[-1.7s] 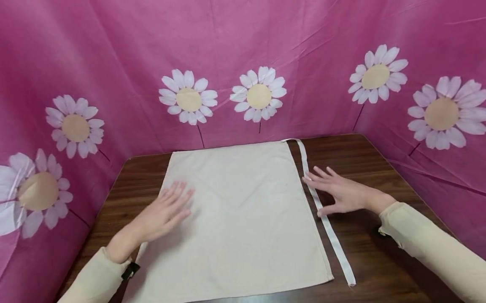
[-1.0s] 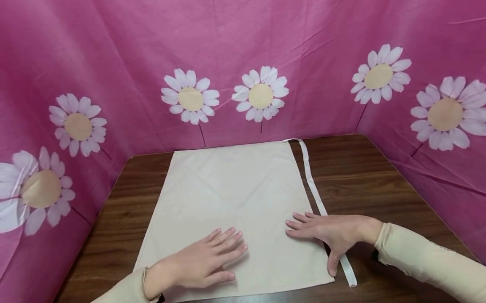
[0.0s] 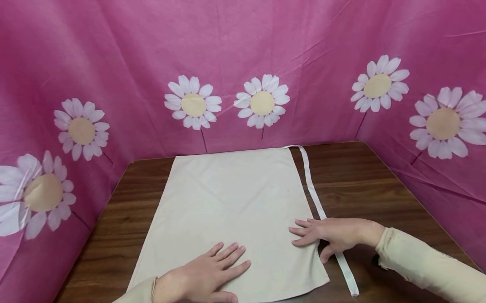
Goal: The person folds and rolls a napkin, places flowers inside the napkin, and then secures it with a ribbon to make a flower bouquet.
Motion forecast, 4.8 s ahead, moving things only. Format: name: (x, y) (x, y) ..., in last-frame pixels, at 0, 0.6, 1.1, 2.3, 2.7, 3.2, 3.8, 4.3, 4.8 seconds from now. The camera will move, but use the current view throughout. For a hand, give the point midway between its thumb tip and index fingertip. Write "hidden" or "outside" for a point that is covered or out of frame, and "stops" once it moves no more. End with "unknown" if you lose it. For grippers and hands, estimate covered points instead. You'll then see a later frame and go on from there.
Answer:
cream cloth napkin: (232, 219) (231, 220) (228, 219) (221, 213) (217, 211) (213, 210) (206, 207) (203, 206) (201, 204)
right hand: (313, 257) (310, 245) (302, 222) (277, 194) (268, 188) (251, 171) (225, 155) (217, 158) (213, 159)

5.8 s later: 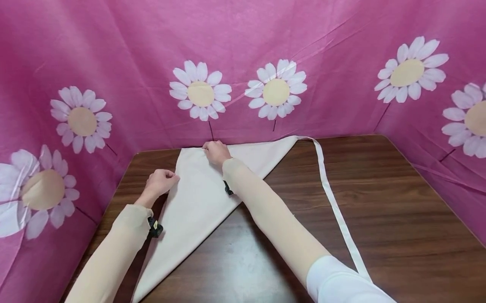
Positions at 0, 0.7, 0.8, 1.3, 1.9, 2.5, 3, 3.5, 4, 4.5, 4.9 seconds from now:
left hand: (179, 179) (177, 178) (177, 178) (179, 177) (177, 177) (177, 177) (177, 177) (204, 198) (219, 236) (221, 241) (220, 242)
right hand: (206, 150) (214, 146) (213, 146) (217, 147) (220, 150) (221, 155) (219, 156) (214, 175) (227, 213) unknown

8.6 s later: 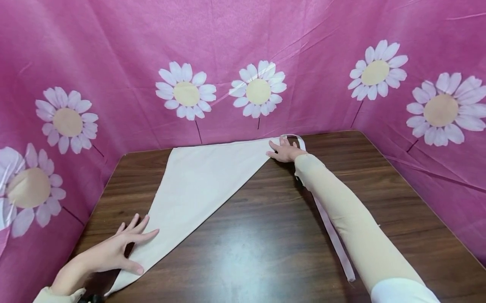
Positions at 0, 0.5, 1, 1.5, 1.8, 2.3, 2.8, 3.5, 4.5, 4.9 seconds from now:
left hand: (152, 254) (136, 265) (135, 234) (144, 228) (145, 223) (146, 225) (147, 224) (129, 241) (131, 262) (126, 266)
right hand: (274, 146) (274, 147) (211, 193) (162, 265) (156, 277) (150, 277) (149, 273) (155, 241) (147, 254) (147, 252)

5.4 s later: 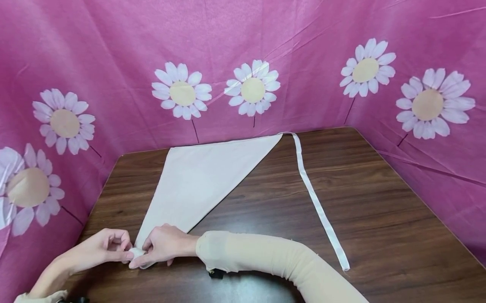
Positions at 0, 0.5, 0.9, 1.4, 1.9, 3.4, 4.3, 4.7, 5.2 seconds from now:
left hand: (125, 259) (134, 262) (136, 265) (137, 256) (138, 262) (144, 253) (148, 244) (150, 244) (153, 242)
right hand: (141, 267) (148, 260) (146, 269) (152, 262) (148, 269) (154, 261) (155, 249) (161, 245) (162, 250)

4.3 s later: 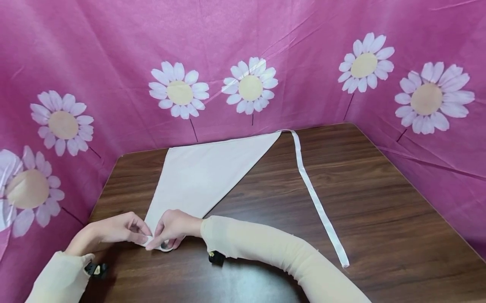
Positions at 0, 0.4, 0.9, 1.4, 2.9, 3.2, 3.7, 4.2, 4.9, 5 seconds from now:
left hand: (148, 244) (149, 244) (152, 241) (151, 241) (160, 239) (163, 240) (162, 235) (164, 227) (167, 233) (167, 232)
right hand: (155, 248) (160, 245) (162, 250) (165, 242) (172, 250) (177, 244) (174, 237) (177, 238) stops

